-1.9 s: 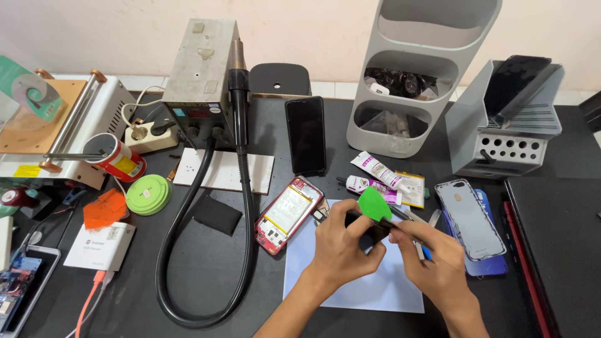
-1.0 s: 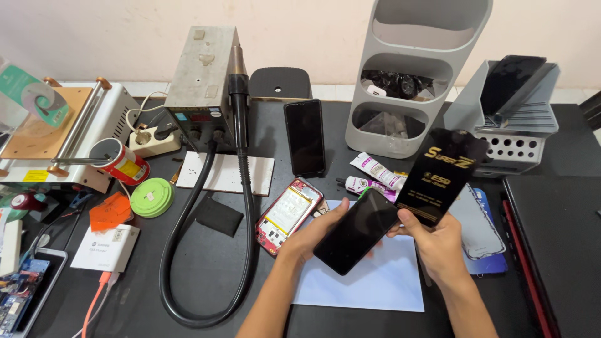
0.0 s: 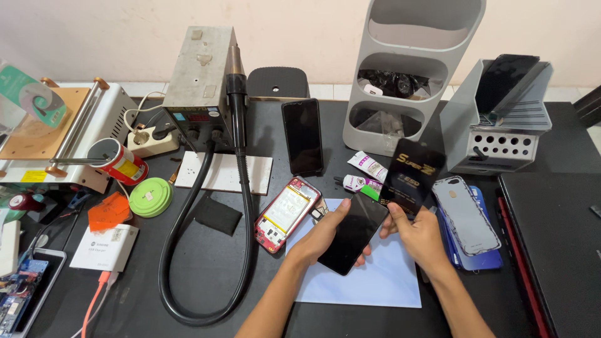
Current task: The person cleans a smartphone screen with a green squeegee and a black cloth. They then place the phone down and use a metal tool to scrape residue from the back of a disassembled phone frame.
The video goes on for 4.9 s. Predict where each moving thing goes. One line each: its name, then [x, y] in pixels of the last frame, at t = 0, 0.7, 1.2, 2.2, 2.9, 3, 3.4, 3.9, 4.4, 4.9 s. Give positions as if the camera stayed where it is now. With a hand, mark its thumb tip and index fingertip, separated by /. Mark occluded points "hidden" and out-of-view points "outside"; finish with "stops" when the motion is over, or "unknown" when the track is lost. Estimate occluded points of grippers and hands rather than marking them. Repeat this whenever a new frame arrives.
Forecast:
black smartphone: [353, 234] [352, 237] [353, 241] [360, 244] [367, 225] [368, 223] [365, 227] [358, 230] stops
black Super Z plastic sheet: [411, 178] [411, 181] [408, 188] [418, 202] [419, 205] [409, 221] [407, 238] [407, 245] [417, 233] [437, 247]
left hand: [344, 197]/[368, 232] [345, 203]/[367, 235] [347, 204]/[369, 238] [349, 220]/[371, 252] [381, 234]/[359, 200] [379, 235]/[365, 207] [378, 238]/[357, 208] [374, 246]/[358, 220] [377, 244]/[359, 225] [374, 239]/[354, 220]
right hand: [391, 205]/[389, 217] [394, 215]/[395, 228] [389, 219]/[395, 233] [394, 227]/[393, 225] [399, 225]/[403, 222] [396, 232]/[402, 237] [390, 240]/[389, 221] [392, 242]/[386, 225] [386, 240]/[385, 232] [390, 237]/[394, 232]

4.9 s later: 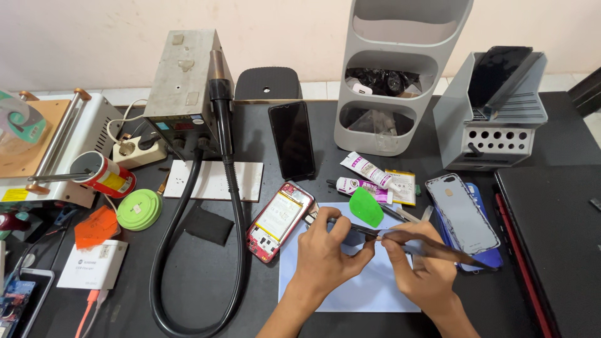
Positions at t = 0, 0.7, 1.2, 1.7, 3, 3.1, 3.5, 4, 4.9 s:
black smartphone: [355, 236] [352, 235] [351, 235] [348, 237] [344, 239] [342, 238] [343, 242] stops
black Super Z plastic sheet: [435, 249] [409, 249] [403, 244] [432, 233] [372, 168] [381, 169] [386, 172] [336, 176] [316, 191]
left hand: [370, 242]/[349, 223] [370, 240]/[344, 220] [368, 241]/[342, 222] [366, 239]/[336, 222] [365, 238]/[323, 210] [364, 237]/[323, 209] [366, 244]/[330, 213] [370, 250]/[336, 213] [369, 243]/[325, 222]
right hand: [386, 240]/[390, 235] [382, 240]/[385, 229] [378, 241]/[380, 229] [377, 243]/[381, 231] [359, 215]/[358, 214] [360, 218]/[363, 222] [362, 221]/[363, 221] [344, 220]/[359, 219] [363, 237]/[371, 230]

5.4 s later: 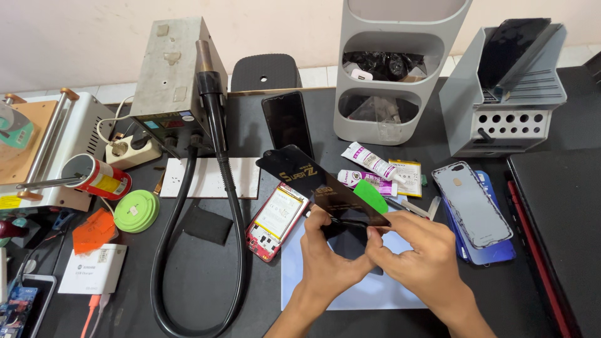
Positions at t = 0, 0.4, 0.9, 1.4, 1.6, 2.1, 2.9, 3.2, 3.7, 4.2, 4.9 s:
black smartphone: [347, 240] [348, 240] [347, 238] [351, 236] [350, 236] [349, 237] [351, 235] [353, 234] [358, 239] [357, 235] [358, 247]
black Super Z plastic sheet: [321, 187] [324, 183] [321, 191] [325, 185] [328, 185] [324, 192] [324, 185] [352, 204] [370, 198] [408, 197] [379, 167]
left hand: [376, 235]/[332, 215] [375, 234]/[330, 207] [378, 233]/[333, 215] [379, 229]/[335, 215] [379, 230]/[335, 215] [377, 227]/[334, 214] [378, 228]/[333, 211] [380, 232]/[339, 218] [377, 233]/[345, 212] [378, 229]/[341, 217] [382, 248]/[341, 216]
right hand: [373, 232]/[381, 219] [371, 232]/[382, 220] [374, 228]/[379, 216] [374, 229]/[377, 210] [375, 227]/[379, 210] [375, 231]/[379, 211] [376, 226]/[380, 203] [375, 223]/[381, 210] [384, 223]/[390, 215] [385, 220]/[388, 216] [379, 220]/[379, 219]

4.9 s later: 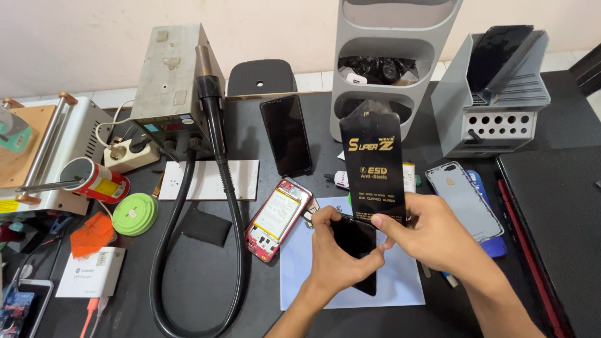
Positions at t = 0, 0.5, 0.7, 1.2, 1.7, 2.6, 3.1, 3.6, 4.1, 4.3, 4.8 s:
black smartphone: [355, 247] [356, 247] [358, 247] [356, 244] [355, 245] [350, 231] [343, 238] [341, 232] [349, 227] [352, 228] [350, 232]
black Super Z plastic sheet: [374, 168] [363, 167] [358, 169] [346, 173] [360, 177] [396, 188] [397, 207] [404, 198] [409, 186] [411, 188] [402, 198]
left hand: [378, 247]/[338, 216] [380, 250]/[344, 216] [382, 248]/[348, 215] [378, 243]/[343, 214] [378, 242]/[341, 212] [372, 230]/[334, 204] [348, 225]/[331, 209] [347, 212]/[328, 189] [354, 206]/[339, 185] [344, 200]/[344, 188] [339, 203]/[338, 192]
right hand: [375, 220]/[376, 219] [369, 213]/[372, 215] [368, 211]/[379, 214] [365, 208]/[376, 205] [372, 214]/[370, 212] [379, 221]/[380, 212] [372, 235]/[372, 237] [375, 227]/[368, 233] [379, 211]/[372, 213] [376, 209]/[372, 216] [374, 220]/[372, 225]

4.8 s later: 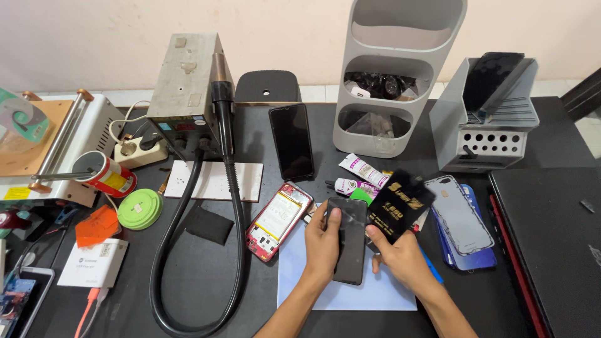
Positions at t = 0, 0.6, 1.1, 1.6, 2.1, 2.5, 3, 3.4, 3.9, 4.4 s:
black smartphone: [347, 239] [330, 221] [353, 236] [348, 239] [359, 253] [356, 257] [373, 203] [315, 211] [315, 222] [315, 224]
black Super Z plastic sheet: [398, 208] [376, 219] [406, 202] [403, 199] [393, 207] [385, 201] [446, 188] [378, 219] [373, 221] [381, 214]
left hand: [337, 210]/[337, 200] [318, 195]/[320, 183] [349, 210]/[343, 195] [350, 212]/[346, 200] [364, 230]/[360, 212] [364, 234]/[357, 218] [308, 195]/[319, 179] [262, 194]/[283, 168] [265, 193]/[298, 177] [268, 193]/[300, 178]
right hand: [370, 229]/[368, 234] [358, 240]/[360, 260] [381, 223]/[377, 237] [388, 222]/[385, 216] [387, 228]/[382, 219] [384, 227]/[378, 217] [429, 204]/[423, 193] [365, 232]/[356, 227] [365, 235]/[361, 234] [363, 232]/[361, 238]

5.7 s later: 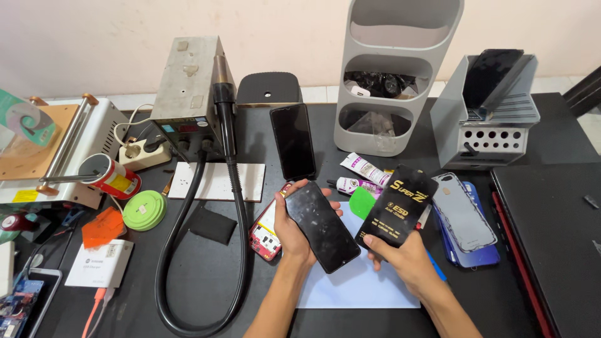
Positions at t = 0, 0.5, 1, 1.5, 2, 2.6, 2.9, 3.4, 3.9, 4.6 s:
black smartphone: [322, 227] [317, 224] [322, 221] [334, 224] [341, 228] [345, 218] [346, 219] [318, 202] [316, 200] [321, 203]
black Super Z plastic sheet: [396, 210] [377, 215] [371, 220] [371, 220] [371, 220] [371, 220] [371, 220] [370, 227] [410, 202] [408, 257]
left hand: [274, 193]/[308, 182] [268, 195]/[299, 180] [275, 196]/[300, 180] [294, 192]/[315, 180] [309, 187]/[322, 176] [358, 234]/[324, 173] [358, 234]/[323, 173] [325, 205]/[291, 169] [317, 201]/[292, 168] [320, 203]/[299, 170]
right hand: [365, 238]/[367, 239] [365, 240]/[377, 235] [346, 266]/[351, 227] [358, 267]/[354, 232] [363, 265]/[357, 235] [369, 258]/[360, 231] [373, 255]/[363, 228] [363, 244]/[402, 206] [401, 218]/[399, 210] [375, 246]/[378, 235]

